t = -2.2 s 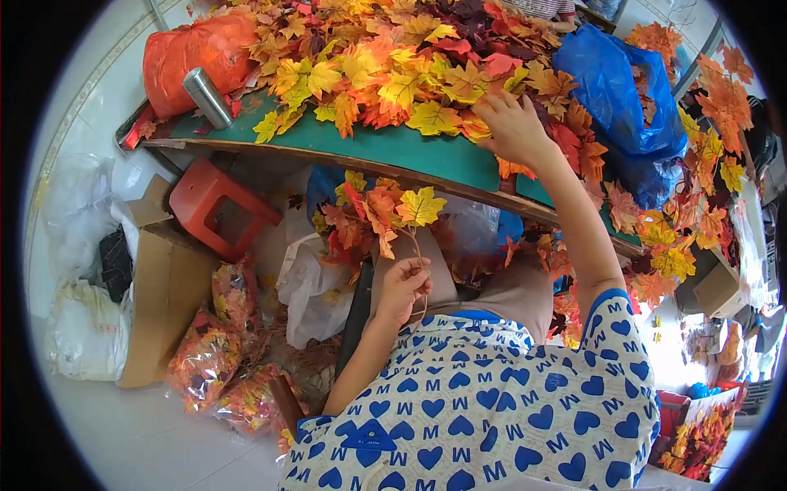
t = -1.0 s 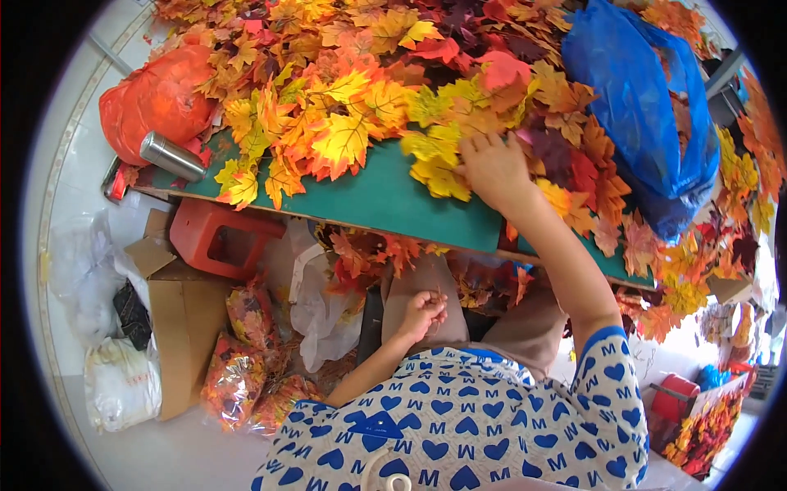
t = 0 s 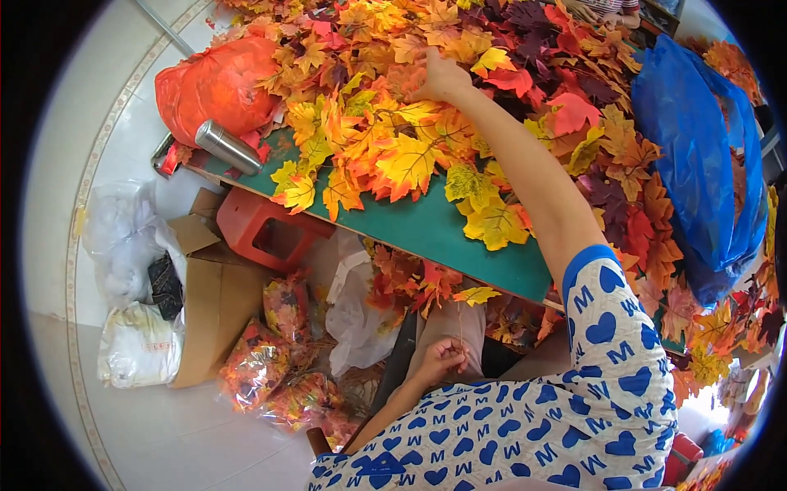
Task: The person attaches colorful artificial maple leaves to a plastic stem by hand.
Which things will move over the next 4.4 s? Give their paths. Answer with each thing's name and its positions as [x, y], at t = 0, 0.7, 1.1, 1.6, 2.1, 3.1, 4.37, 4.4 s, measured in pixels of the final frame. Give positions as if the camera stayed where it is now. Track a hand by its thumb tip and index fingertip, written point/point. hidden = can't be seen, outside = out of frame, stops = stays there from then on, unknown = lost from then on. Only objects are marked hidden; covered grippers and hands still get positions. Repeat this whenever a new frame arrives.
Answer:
maple leaf garland: [424, 285] [425, 284] [423, 282] [434, 282] [424, 292] [421, 303] [410, 319] [410, 319]
bunch of orange maple leaves: [403, 80] [398, 76] [421, 29] [511, 203] [510, 195] [519, 200] stops
orange maple leaf sprig: hidden hidden hidden hidden hidden [515, 150] [502, 349] [502, 347]
left hand: [463, 355]/[464, 350] [463, 354]/[465, 349] [463, 355]/[466, 349] [464, 347]/[466, 342] [446, 342]/[450, 332] [443, 343]/[447, 327] [456, 365]/[453, 339] [456, 364]/[454, 340]
right hand: [412, 94]/[434, 55] [420, 89]/[424, 74] [461, 9]/outside [559, 223]/[537, 202] [553, 159]/[541, 151] [566, 130]/[561, 121] [477, 349]/[476, 343] [477, 348]/[475, 342]

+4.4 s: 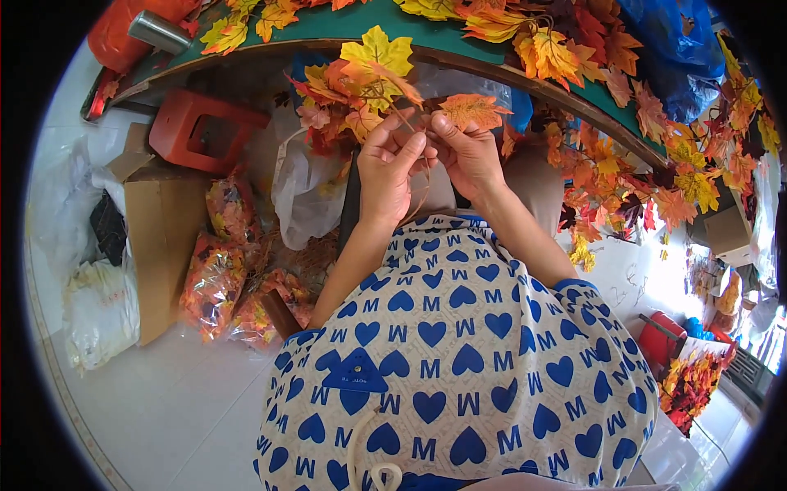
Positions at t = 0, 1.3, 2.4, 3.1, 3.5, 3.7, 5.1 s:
maple leaf garland: [357, 88] [366, 88] [378, 95] stops
orange maple leaf sprig: [470, 112] [455, 131] [460, 112] hidden hidden hidden hidden
orange maple leaf sprig: hidden hidden hidden hidden [653, 103] [679, 77] [472, 135]
left hand: [420, 135]/[411, 111] [410, 142]/[408, 136] [433, 153]/[427, 146] [405, 153]/[408, 149] [399, 153]/[401, 146] [396, 151]/[399, 144] [435, 144]/[437, 134]
right hand: [440, 117]/[437, 113] [426, 144]/[434, 125] [437, 121]/[443, 118] [640, 100]/[638, 88] [663, 93]/[657, 78] [696, 92]/[699, 87] [448, 137]/[447, 129]

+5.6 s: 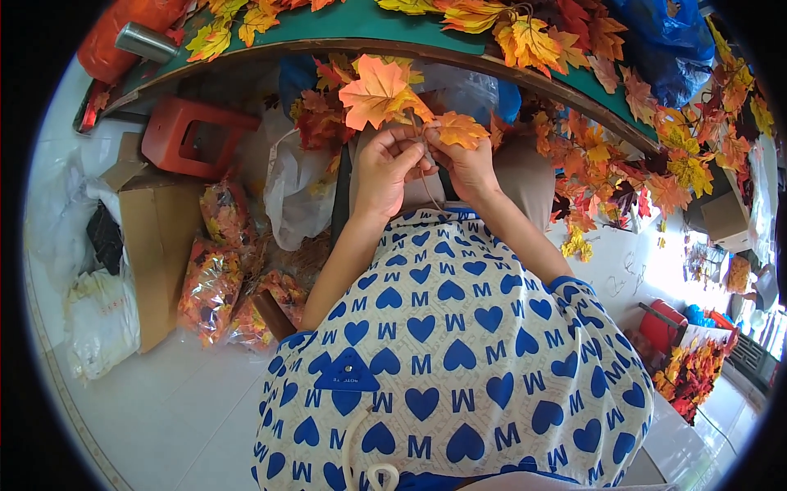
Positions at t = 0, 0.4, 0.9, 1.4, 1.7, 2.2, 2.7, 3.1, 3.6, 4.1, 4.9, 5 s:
orange maple leaf sprig: [457, 129] [462, 130] [462, 131] [453, 136] [455, 140] [456, 143] [446, 145] [407, 113] hidden hidden hidden hidden
left hand: [420, 145]/[420, 134] [421, 146]/[421, 133] [421, 147]/[419, 134] [411, 145]/[410, 136] [413, 141]/[416, 139] [413, 145]/[414, 143] [403, 138]/[404, 141] [396, 145]/[399, 143] [389, 146]/[394, 145] [402, 157]/[408, 155] [407, 151]/[412, 146] [407, 149]/[412, 143]
right hand: [433, 132]/[435, 122] [438, 136]/[437, 126] [435, 137]/[437, 128] [426, 151]/[431, 138] [430, 146]/[431, 137] [431, 149]/[432, 140] [417, 155]/[416, 148] [425, 169]/[426, 166] [597, 93]/[600, 78] [609, 77]/[608, 54] outside outside

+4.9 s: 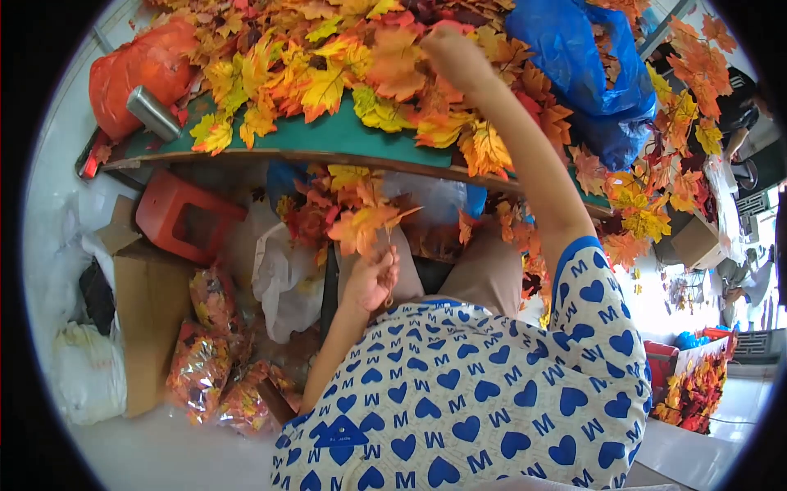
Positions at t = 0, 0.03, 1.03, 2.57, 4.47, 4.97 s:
maple leaf garland: [350, 211] [350, 208] [336, 211] [367, 198] [616, 320] [696, 346]
orange maple leaf sprig: [397, 61] [399, 50] [420, 215] [433, 217] hidden hidden
left hand: [388, 252]/[392, 247] [388, 251]/[392, 245] [384, 240]/[382, 227] [401, 234]/[398, 229] [476, 274]/[501, 221] [692, 317]/[719, 303]
right hand: [433, 52]/[430, 45] [438, 46]/[435, 39] [400, 228]/[397, 225] [411, 234]/[409, 228] unknown

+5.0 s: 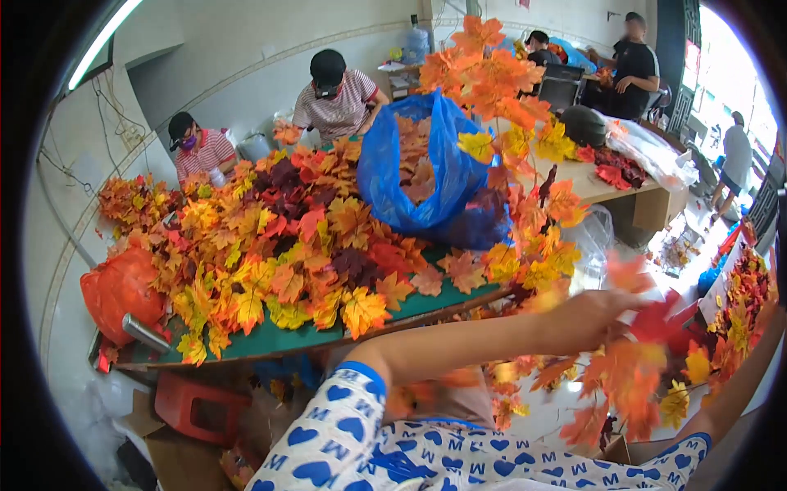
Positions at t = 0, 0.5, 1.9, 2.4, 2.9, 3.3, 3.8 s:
maple leaf garland: [639, 356] [628, 394] [556, 178] [450, 338] stops
bare brown plastic stem: hidden hidden hidden hidden hidden [338, 490] [365, 489]
left hand: [618, 335]/[643, 298] [439, 53]/[442, 53] [513, 60]/[519, 52] unknown

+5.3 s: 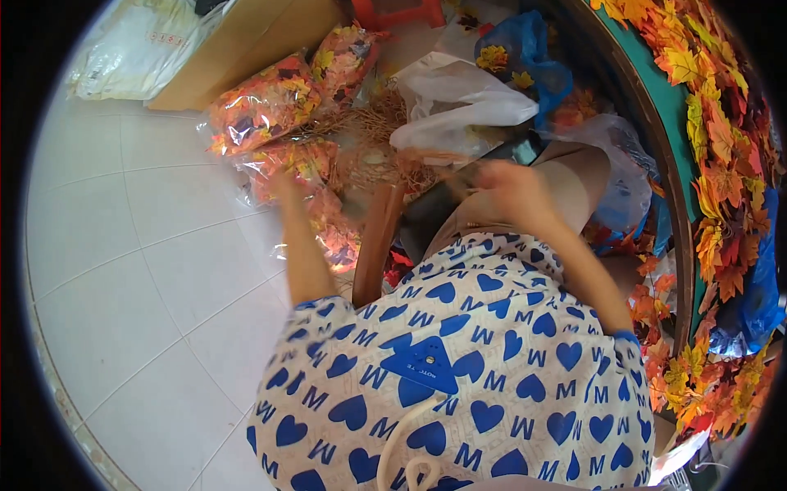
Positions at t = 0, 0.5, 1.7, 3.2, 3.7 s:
bare brown plastic stem: [437, 169] [571, 215] [579, 255] [629, 440] hidden
left hand: [314, 142]/[317, 144] [192, 107]/[205, 105] [518, 152]/[551, 129] [462, 132]/[480, 140] [433, 103]/[438, 102]
right hand: [506, 178]/[500, 179] [646, 280]/[641, 281] [618, 319]/[623, 314] [641, 483]/[641, 477] unknown

